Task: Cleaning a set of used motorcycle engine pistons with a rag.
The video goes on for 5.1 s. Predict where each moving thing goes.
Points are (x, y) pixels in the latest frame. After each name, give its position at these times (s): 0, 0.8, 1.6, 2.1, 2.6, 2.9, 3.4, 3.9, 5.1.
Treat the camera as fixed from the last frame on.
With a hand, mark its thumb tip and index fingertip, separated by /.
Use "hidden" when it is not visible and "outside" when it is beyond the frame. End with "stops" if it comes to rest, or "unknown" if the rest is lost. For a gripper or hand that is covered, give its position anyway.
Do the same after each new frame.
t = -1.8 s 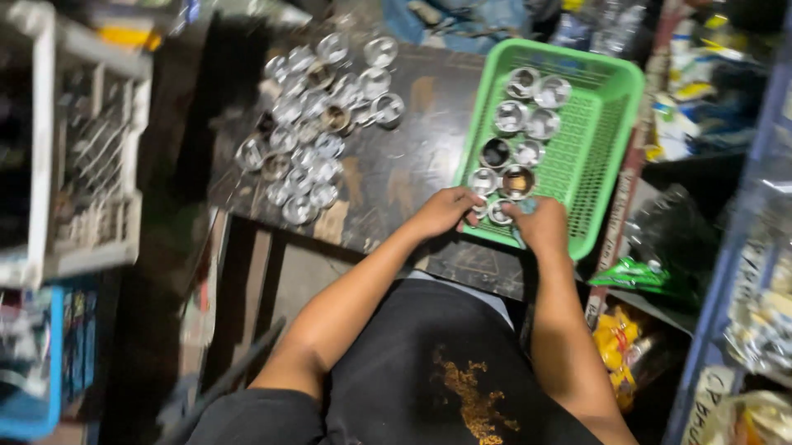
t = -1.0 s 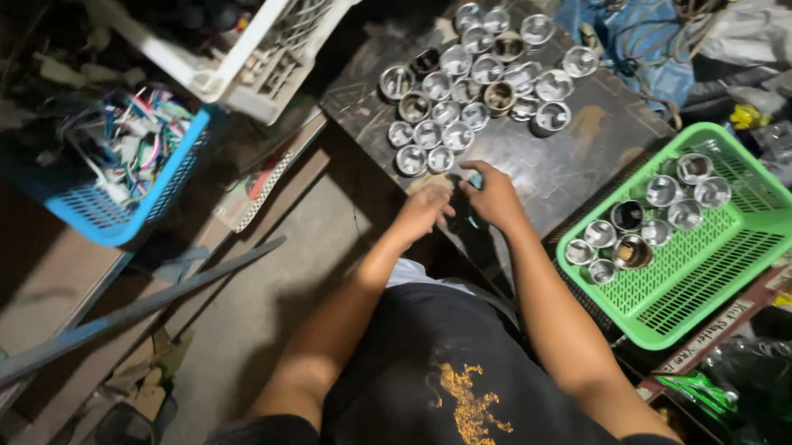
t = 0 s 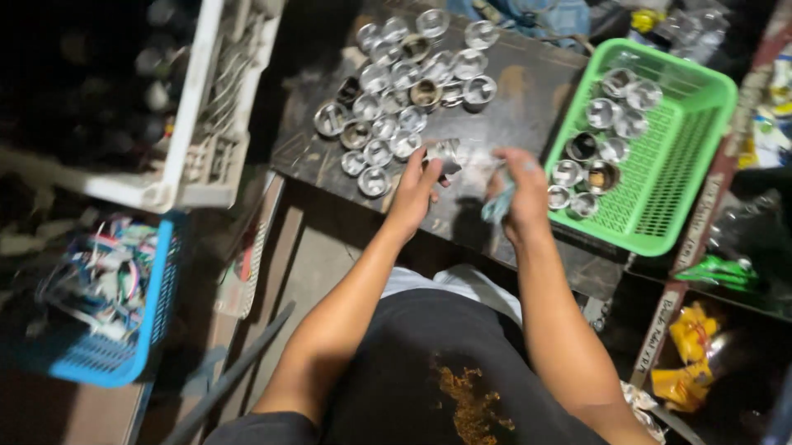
light blue rag: (499, 201) (667, 185) (692, 152) (689, 157) (733, 111) (707, 136) (773, 134) (671, 147) (687, 165)
small silver piston: (443, 157) (633, 188) (659, 157) (681, 157) (652, 132) (650, 143) (643, 149) (620, 143) (678, 180)
left hand: (435, 161)/(433, 145) (632, 210)/(627, 168) (670, 149)/(658, 149) (690, 145)/(675, 142) (648, 114)/(634, 108) (686, 169)/(647, 121) (673, 173)/(643, 136) (664, 194)/(639, 176) (704, 203)/(708, 130)
right hand: (512, 156)/(499, 149) (633, 184)/(646, 177) (670, 157)/(682, 133) (662, 158)/(671, 168) (783, 117)/(711, 130) (709, 141)/(698, 135) outside (673, 148)/(669, 127) (666, 192)/(675, 141)

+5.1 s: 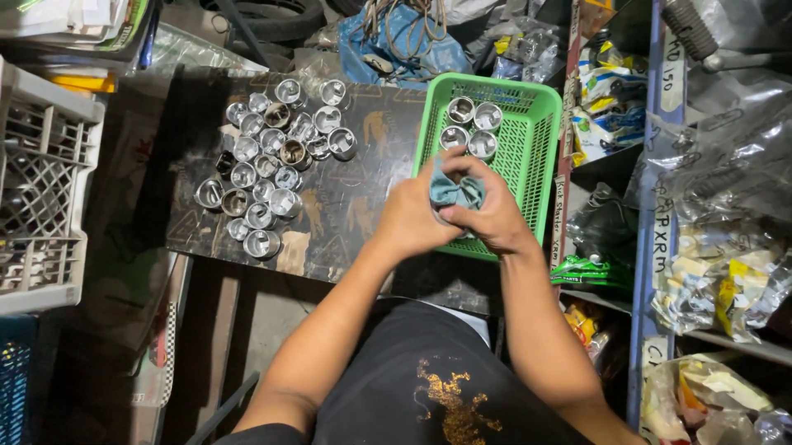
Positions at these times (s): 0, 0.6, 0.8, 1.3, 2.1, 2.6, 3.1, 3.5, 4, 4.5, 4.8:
light blue rag: (455, 189) (471, 178) (474, 166) (433, 169) (482, 167) (448, 167) (513, 149) (471, 151) (491, 161) (473, 152) (496, 156)
small silver piston: (443, 205) (437, 184) (406, 164) (414, 173) (423, 171) (435, 175) (466, 176) (455, 171) (489, 189) (454, 174) (450, 166)
left hand: (469, 223)/(460, 156) (470, 201)/(442, 132) (422, 153)/(417, 139) (394, 149)/(418, 157) (416, 151)/(429, 146) (438, 164)/(447, 174) (448, 162)/(461, 161) (455, 173)/(451, 149) (478, 193)/(477, 182) (465, 181)/(455, 149) (423, 162)/(451, 144)
right hand: (440, 217)/(444, 169) (459, 175)/(462, 164) (493, 152)/(486, 172) (415, 193)/(424, 162) (471, 165)/(474, 161) (442, 176)/(449, 153) (532, 146)/(543, 134) (479, 155)/(480, 125) (531, 160)/(504, 156) (487, 153)/(475, 149) (530, 150)/(516, 147)

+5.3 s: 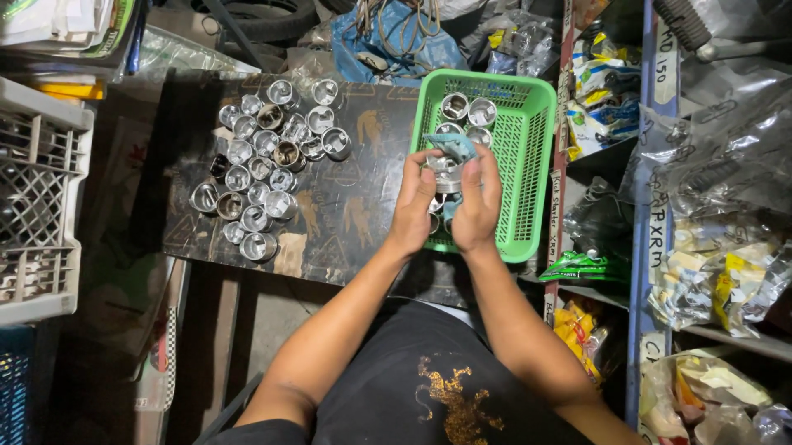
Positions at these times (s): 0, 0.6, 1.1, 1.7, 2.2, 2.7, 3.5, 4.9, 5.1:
light blue rag: (452, 147) (464, 160) (501, 165) (480, 168) (514, 151) (513, 173) (513, 165) (307, 219) (305, 219)
small silver piston: (445, 174) (452, 177) (462, 175) (469, 192) (442, 167) (489, 170) (501, 143) (498, 110) (498, 110)
left hand: (429, 170)/(443, 152) (449, 172)/(445, 146) (457, 175)/(461, 151) (456, 177)/(462, 165) (432, 161)/(431, 150) (482, 179)/(475, 158) (493, 175)/(487, 158) (295, 237)/(289, 230) (284, 247)/(277, 232)
right hand: (476, 163)/(457, 141) (445, 165)/(473, 141) (517, 145)/(521, 132) (499, 145)/(477, 160) (498, 145)/(515, 137) (500, 171)/(504, 169) (502, 161)/(514, 157) (302, 226)/(306, 213) (296, 225)/(307, 215)

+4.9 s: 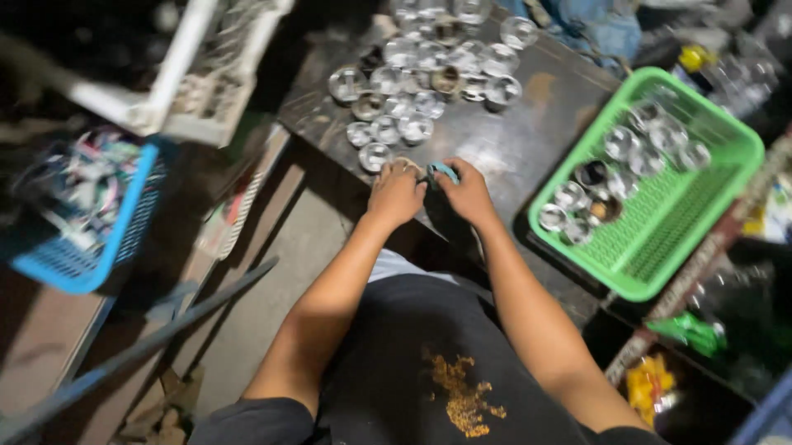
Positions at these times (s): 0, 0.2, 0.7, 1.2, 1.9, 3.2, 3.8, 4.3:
light blue rag: (442, 173) (434, 170) (441, 180) (509, 175) (664, 181) (777, 181) (788, 178) outside
silver piston with ring grooves: (375, 157) (375, 157) (389, 167) (478, 177) (632, 203) (728, 181) (764, 177) (775, 189)
left hand: (426, 186)/(416, 175) (406, 190)/(402, 172) (399, 188)/(402, 184) (477, 179)/(490, 161) (647, 222)/(668, 202) (763, 184)/(753, 136) (728, 206)/outside (788, 233)/outside
right hand: (436, 178)/(441, 166) (426, 173)/(435, 166) (440, 178)/(440, 176) (527, 164)/(528, 149) (696, 183)/(666, 184) (686, 218)/(758, 174) (752, 203)/(773, 175) (761, 220)/outside

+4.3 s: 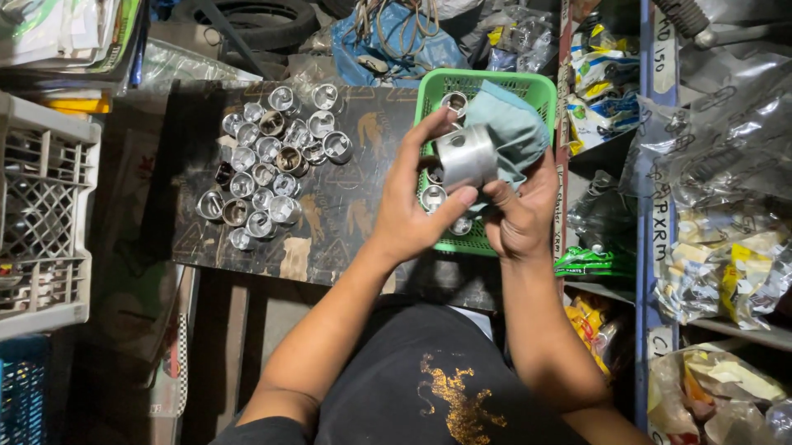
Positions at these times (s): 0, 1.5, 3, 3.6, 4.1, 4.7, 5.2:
light blue rag: (510, 127) (507, 137) (501, 142) (502, 137) (513, 142) (497, 144) (513, 166)
silver piston with ring grooves: (467, 157) (459, 157) (463, 172) (466, 171) (459, 154) (450, 158) (437, 168)
left hand: (480, 191)/(444, 108) (479, 188)/(441, 126) (460, 188)/(445, 156) (469, 196)/(444, 153) (479, 182)/(439, 129) (471, 183)/(430, 130) (466, 190)/(417, 129)
right hand: (487, 181)/(517, 137) (487, 177)/(513, 138) (495, 184)/(508, 143) (500, 182)/(510, 142) (551, 150)/(529, 118) (531, 154)/(507, 136) (570, 163)/(551, 133)

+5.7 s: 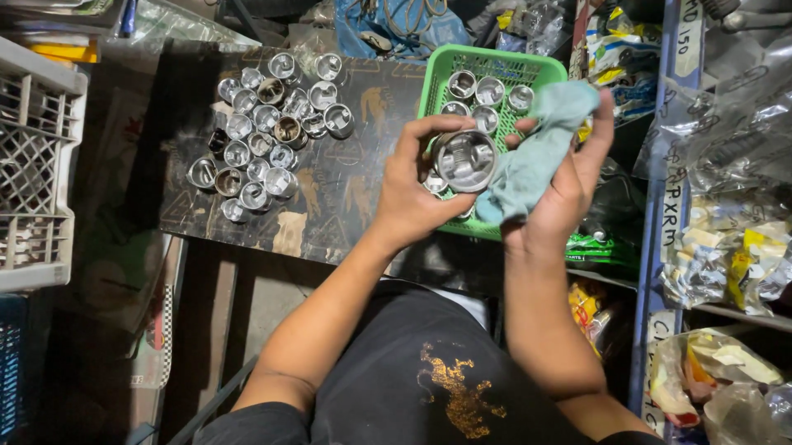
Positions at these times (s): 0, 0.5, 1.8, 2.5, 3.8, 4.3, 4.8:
light blue rag: (540, 148) (533, 151) (451, 140) (493, 159) (458, 167) (456, 175) (463, 134)
silver piston with ring grooves: (465, 159) (457, 184) (423, 164) (444, 164) (424, 176) (426, 175) (418, 146)
left hand: (473, 194)/(455, 124) (498, 217)/(490, 148) (455, 184)/(419, 110) (475, 200)/(455, 129) (425, 143)/(419, 152) (415, 150)/(412, 135) (379, 121)/(414, 120)
right hand: (548, 138)/(603, 91) (572, 140)/(589, 127) (415, 179)/(414, 176) (461, 190)/(473, 174) (441, 168)/(440, 160) (434, 182)/(434, 177) (493, 124)/(482, 103)

